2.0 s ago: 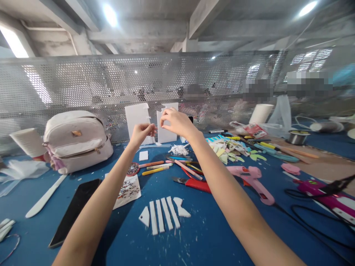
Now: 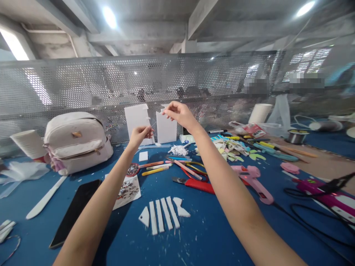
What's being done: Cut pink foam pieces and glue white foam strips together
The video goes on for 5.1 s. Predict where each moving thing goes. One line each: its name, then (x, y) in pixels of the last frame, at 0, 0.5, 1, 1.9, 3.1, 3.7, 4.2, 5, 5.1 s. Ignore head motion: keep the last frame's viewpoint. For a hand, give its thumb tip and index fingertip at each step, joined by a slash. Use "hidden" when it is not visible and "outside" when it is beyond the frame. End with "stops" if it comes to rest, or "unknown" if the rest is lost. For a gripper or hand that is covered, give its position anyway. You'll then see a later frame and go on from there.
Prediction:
thin clear fishing line: (158, 121) (162, 119) (164, 116) (165, 118) (155, 121) (160, 185) (162, 196) (161, 199) (161, 199)
right hand: (164, 111)/(168, 113) (172, 101)/(177, 104) (175, 95)/(181, 101) (166, 109)/(165, 111) (154, 123)/(155, 123) (171, 180)/(172, 185) (177, 194)/(177, 199) (176, 199)/(175, 202) (176, 199)/(175, 202)

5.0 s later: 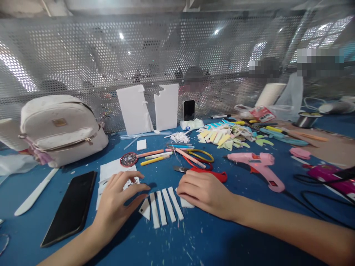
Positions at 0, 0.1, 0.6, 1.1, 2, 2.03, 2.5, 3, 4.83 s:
pink marker pen: (190, 158) (190, 158) (190, 158) (190, 158) (190, 158) (190, 158) (190, 158) (190, 158) (161, 122)
thin clear fishing line: (163, 192) (163, 192) (163, 194) (166, 195) (166, 192) (166, 193) (166, 191) (175, 172) (151, 109)
left hand: (143, 189)/(148, 187) (144, 188)/(148, 190) (140, 193)/(148, 199) (136, 204)/(145, 205) (138, 205)/(145, 207) (138, 205)/(145, 207) (137, 198)/(145, 198) (168, 172)/(173, 172) (150, 105)/(147, 103)
right hand: (180, 192)/(179, 195) (180, 192)/(179, 194) (181, 191)/(181, 194) (189, 187)/(188, 194) (191, 185)/(190, 195) (191, 185)/(189, 195) (189, 184)/(190, 191) (178, 169)/(179, 174) (162, 121)/(163, 116)

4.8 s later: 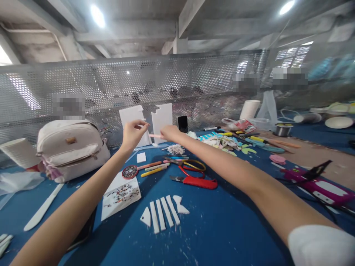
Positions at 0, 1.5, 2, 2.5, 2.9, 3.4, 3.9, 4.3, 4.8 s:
red and yellow handled scissors: (187, 164) hidden (183, 150) (173, 164) (170, 162) (169, 159) (171, 156) (187, 175) (178, 169)
pink marker pen: (158, 137) (162, 176) stops
thin clear fishing line: (149, 126) (147, 145) (149, 144) (151, 143) (151, 143) (151, 144) (152, 145) (154, 149) (157, 165)
left hand: (148, 124)/(145, 122) (146, 144)/(143, 142) (148, 143)/(146, 141) (150, 142)/(149, 140) (151, 142)/(149, 139) unknown

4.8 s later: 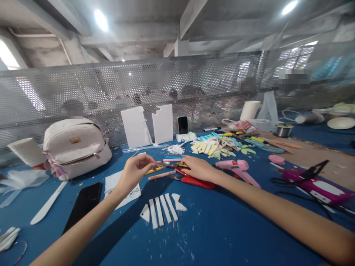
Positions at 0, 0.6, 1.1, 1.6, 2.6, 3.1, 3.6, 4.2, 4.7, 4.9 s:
thin clear fishing line: (156, 163) (162, 179) (158, 179) (160, 187) (167, 196) (166, 194) (164, 198) (163, 202) (160, 200) (161, 200)
left hand: (156, 162)/(156, 163) (159, 176)/(157, 180) (154, 179)/(155, 181) (149, 186)/(150, 192) unknown
right hand: (180, 169)/(179, 164) (164, 179)/(163, 184) (160, 179)/(156, 184) (165, 185)/(168, 189) (171, 195)/(170, 197) (170, 193)/(169, 196) (168, 195)/(169, 199) (168, 196)/(170, 200) (170, 194)/(171, 197) (172, 195)/(172, 196)

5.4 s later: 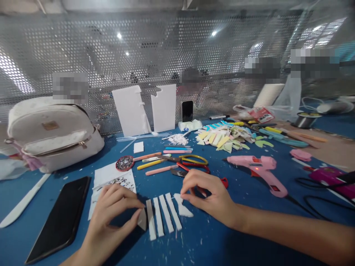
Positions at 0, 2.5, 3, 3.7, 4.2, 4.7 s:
right hand: (181, 194)/(183, 196) (186, 192)/(186, 203) (188, 192)/(184, 202) (187, 195)/(185, 204) stops

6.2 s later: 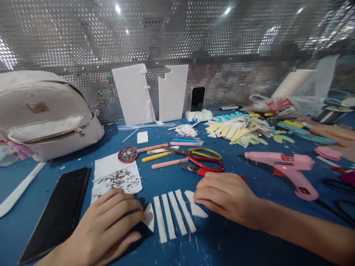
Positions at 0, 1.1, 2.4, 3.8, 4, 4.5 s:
left hand: (137, 227)/(146, 215) (146, 209)/(148, 214) (140, 217)/(147, 217) (147, 239)/(158, 222) (150, 240)/(158, 220) (152, 240)/(157, 219)
right hand: (200, 197)/(197, 199) (199, 200)/(196, 203) (201, 202)/(198, 206) stops

